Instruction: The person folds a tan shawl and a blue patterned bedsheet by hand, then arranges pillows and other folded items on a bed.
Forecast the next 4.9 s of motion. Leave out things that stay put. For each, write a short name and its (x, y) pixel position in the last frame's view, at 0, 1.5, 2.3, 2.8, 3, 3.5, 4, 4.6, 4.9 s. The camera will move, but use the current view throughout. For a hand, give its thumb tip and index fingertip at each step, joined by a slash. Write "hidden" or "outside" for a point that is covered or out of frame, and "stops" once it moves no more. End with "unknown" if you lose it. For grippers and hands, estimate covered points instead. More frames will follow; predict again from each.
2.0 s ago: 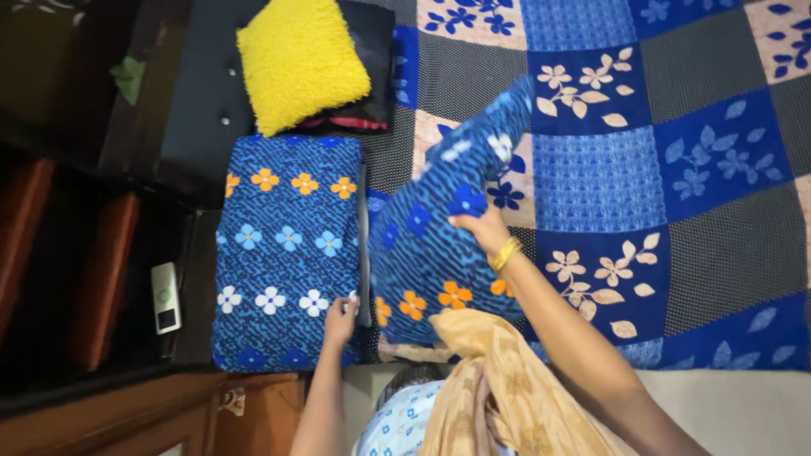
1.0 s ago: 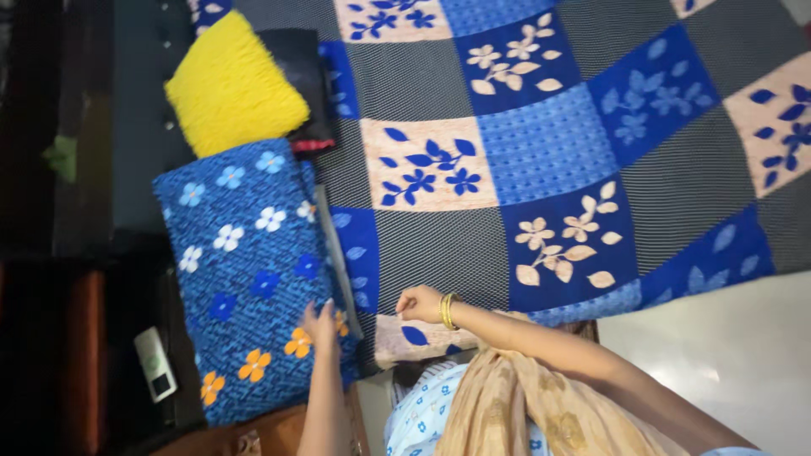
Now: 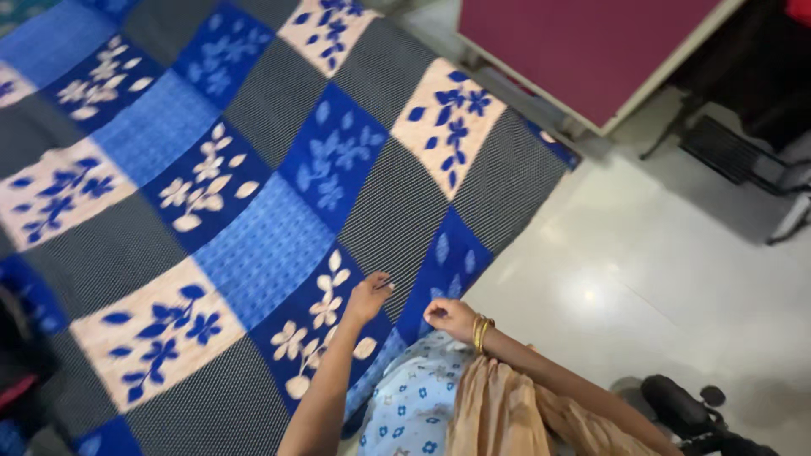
folded red Zomato cloth: hidden outside outside outside outside (717, 54) (653, 193) (347, 427) outside
left hand: (392, 287)/(386, 276) (702, 24)/(695, 29) (743, 9)/(738, 12) (791, 19)/outside (711, 60)/(686, 46) (565, 128)/(555, 122) (510, 244)/(488, 220) (315, 387)/(276, 369) outside
right hand: (427, 317)/(428, 317) outside/(795, 77) outside (684, 134)/(656, 133) (653, 167)/(623, 170) (671, 192)/(634, 192) (613, 250)/(579, 252) (454, 313)/(437, 309) (299, 377)/(293, 364)

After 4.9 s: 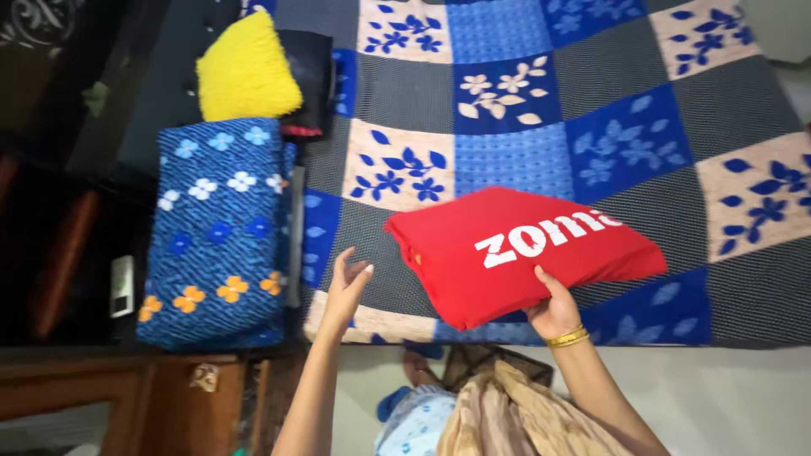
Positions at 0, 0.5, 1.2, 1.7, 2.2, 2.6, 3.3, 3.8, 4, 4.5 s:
blue floral pillow: (218, 231) (218, 231) (225, 244) (199, 195) (150, 136) (168, 110) (176, 75) outside outside outside
folded red Zomato cloth: (520, 253) (297, 172) outside outside outside outside outside outside stops
left hand: (369, 269)/(353, 248) (290, 262)/(257, 250) (281, 246)/(243, 229) (180, 204)/(172, 205) (108, 134)/(94, 130) (119, 113)/(110, 110) (131, 74)/(125, 73) outside outside (287, 68)/(258, 55)
right hand: (541, 269)/(532, 258) (447, 218)/(442, 209) (356, 114)/(366, 111) (377, 112)/(378, 124) (384, 114)/(382, 125) outside (262, 1)/(273, 14) (326, 40)/(331, 46) (330, 26)/(333, 29) (380, 71)/(381, 75)

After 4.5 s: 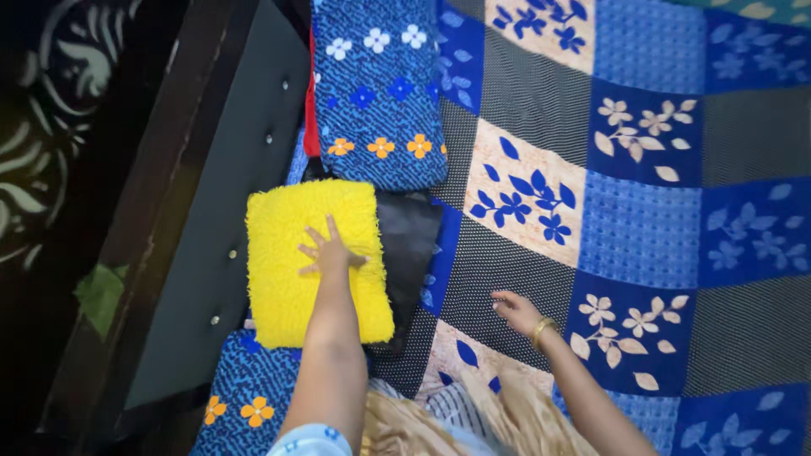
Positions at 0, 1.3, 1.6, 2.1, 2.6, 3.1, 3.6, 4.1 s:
blue floral pillow: (378, 86) (355, 110) (352, 119) stops
folded red Zomato cloth: (310, 108) (310, 108) (428, 110) (428, 127) hidden hidden hidden hidden
fluffy yellow cushion: (317, 263) (317, 263) (317, 263) (317, 263) (317, 263) (318, 254) (304, 251) (308, 285)
black cushion: (405, 260) (405, 260) (405, 260) (405, 260) (405, 260) (399, 229) (381, 220) (391, 278)
left hand: (367, 258)/(328, 218) (375, 260)/(329, 227) (372, 262)/(324, 227) (372, 263)/(323, 228) (369, 260)/(321, 224) (360, 254)/(335, 223) (354, 261)/(328, 226) (348, 322)/(340, 287)
right hand: (490, 302)/(486, 292) (352, 164)/(336, 131) (408, 118)/(430, 106) (390, 154)/(414, 150) (407, 163)/(422, 158) (420, 242)/(431, 232) (381, 237)/(397, 220) (360, 327)/(372, 303)

